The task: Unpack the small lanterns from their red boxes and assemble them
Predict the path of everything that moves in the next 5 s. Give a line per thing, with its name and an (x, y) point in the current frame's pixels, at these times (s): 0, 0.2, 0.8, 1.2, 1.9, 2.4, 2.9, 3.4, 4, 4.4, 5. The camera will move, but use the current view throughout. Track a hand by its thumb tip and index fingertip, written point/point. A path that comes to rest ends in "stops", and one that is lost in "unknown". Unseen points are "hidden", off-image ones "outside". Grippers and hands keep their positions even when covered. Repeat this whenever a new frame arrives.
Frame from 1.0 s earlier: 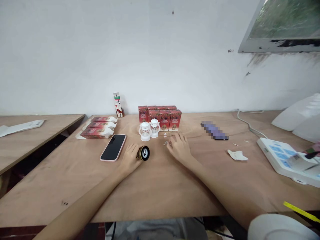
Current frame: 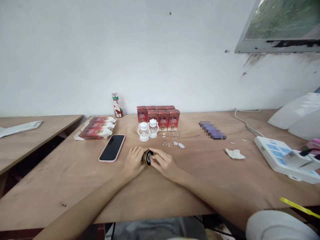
bronze mini lantern: (145, 157) (145, 157) (145, 157) (145, 157) (144, 157) (144, 155) (145, 152) (157, 140) (155, 141) (145, 143) (129, 136)
left hand: (145, 158)/(148, 152) (144, 157)/(148, 152) (144, 157)/(148, 151) (144, 157)/(147, 151) (146, 157)/(148, 151) (146, 156)/(148, 150) (146, 154)/(149, 147) (157, 141)/(159, 138) (155, 139)/(157, 138) (144, 146)/(146, 136) (131, 142)/(128, 135)
right hand: (152, 157)/(150, 160) (153, 157)/(150, 161) (153, 156)/(149, 158) (152, 157)/(149, 158) (152, 157)/(150, 157) (152, 157)/(150, 157) (154, 152)/(151, 151) (163, 143)/(161, 142) (163, 145)/(160, 145) (154, 155)/(157, 142) (160, 147)/(161, 141)

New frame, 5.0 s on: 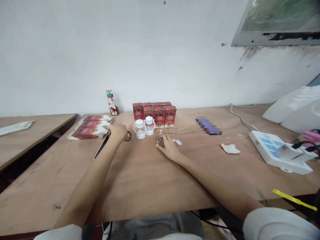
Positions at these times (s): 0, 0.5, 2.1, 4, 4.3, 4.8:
bronze mini lantern: (125, 135) (127, 137) (128, 128) stops
red lantern box: (170, 117) (170, 117) (170, 117) (148, 144) stops
left hand: (127, 140)/(123, 134) (129, 139)/(124, 124) (147, 148)/(146, 139) (142, 145)/(144, 139) stops
right hand: (157, 145)/(158, 139) (157, 145)/(154, 141) (156, 146)/(155, 143) (162, 142)/(160, 132) (163, 140)/(160, 132) (167, 138)/(159, 135)

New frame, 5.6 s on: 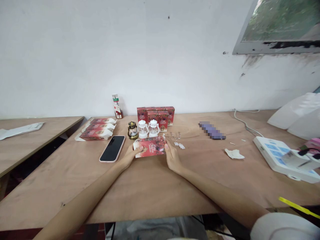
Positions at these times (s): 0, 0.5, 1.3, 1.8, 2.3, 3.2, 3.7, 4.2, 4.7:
red lantern box: (150, 147) (144, 144) (146, 146) (132, 136) (127, 127) (131, 131) (149, 139) (146, 133) (151, 132)
black mini lantern: hidden (158, 142) (159, 136) (160, 133) (161, 147) (163, 142) stops
left hand: (144, 147)/(145, 143) (136, 141)/(140, 142) (141, 147)/(143, 143) (125, 135)/(126, 131) (114, 129)/(128, 132) (123, 133)/(134, 133) (137, 142)/(146, 144) (134, 138)/(134, 146) (146, 158)/(146, 154)
right hand: (167, 143)/(160, 141) (169, 147)/(162, 145) (161, 146)/(159, 148) (176, 133)/(174, 134) (173, 137)/(171, 138) (167, 130)/(163, 132) (140, 159)/(146, 143) (142, 147)/(145, 138) (149, 141)/(148, 137)

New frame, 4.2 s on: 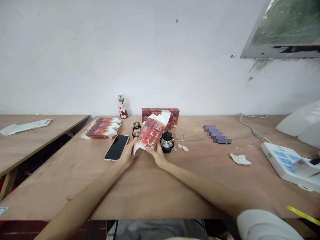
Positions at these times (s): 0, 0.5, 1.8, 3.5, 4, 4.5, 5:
red lantern box: (151, 133) (155, 133) (154, 133) hidden (94, 141) stops
black mini lantern: (167, 142) (167, 142) (167, 142) (167, 142) (167, 142) (167, 142) (159, 145)
left hand: (138, 138)/(138, 146) (150, 158)/(149, 154) (145, 156)/(146, 154) unknown
right hand: (146, 147)/(149, 139) (153, 142)/(152, 138) (155, 143)/(155, 143) (149, 171)/(146, 171) (157, 198)/(143, 210) (160, 144)/(157, 139) (161, 146)/(163, 138)

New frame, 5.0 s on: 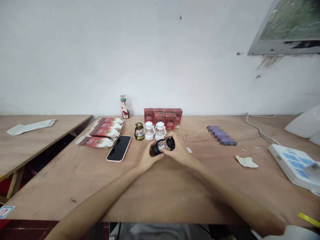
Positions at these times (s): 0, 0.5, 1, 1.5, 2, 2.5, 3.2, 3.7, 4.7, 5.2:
black mini lantern: (162, 146) (158, 146) (154, 144) (154, 148) (155, 149) (154, 148) (149, 149) (156, 155) stops
left hand: (162, 155)/(158, 144) (160, 153)/(154, 146) (154, 145)/(149, 145) (149, 141)/(147, 144) (152, 143)/(149, 145) (150, 142)/(147, 145) (156, 151)/(146, 143) (157, 157)/(159, 148) (156, 154)/(158, 147) (156, 153)/(158, 147)
right hand: (163, 148)/(166, 139) (164, 152)/(165, 151) (173, 142)/(171, 146) (171, 142)/(171, 147) (167, 145)/(167, 148) (167, 144)/(166, 147) (186, 136)/(185, 137) (165, 153)/(163, 153) (162, 156)/(160, 158) (161, 155)/(159, 157)

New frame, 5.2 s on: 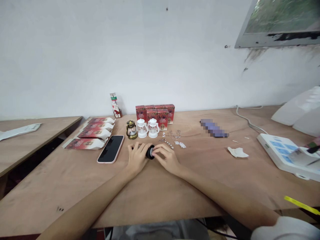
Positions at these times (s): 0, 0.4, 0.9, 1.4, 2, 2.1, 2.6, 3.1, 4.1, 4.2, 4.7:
right hand: (154, 153)/(152, 155) (154, 153)/(154, 155) (166, 134)/(165, 136) (165, 135)/(163, 133) (156, 149)/(154, 151) (155, 149)/(154, 152) (153, 151)/(154, 153) (154, 151)/(153, 153) (171, 140)/(171, 141) (175, 141)/(175, 142) (174, 143)/(171, 142)

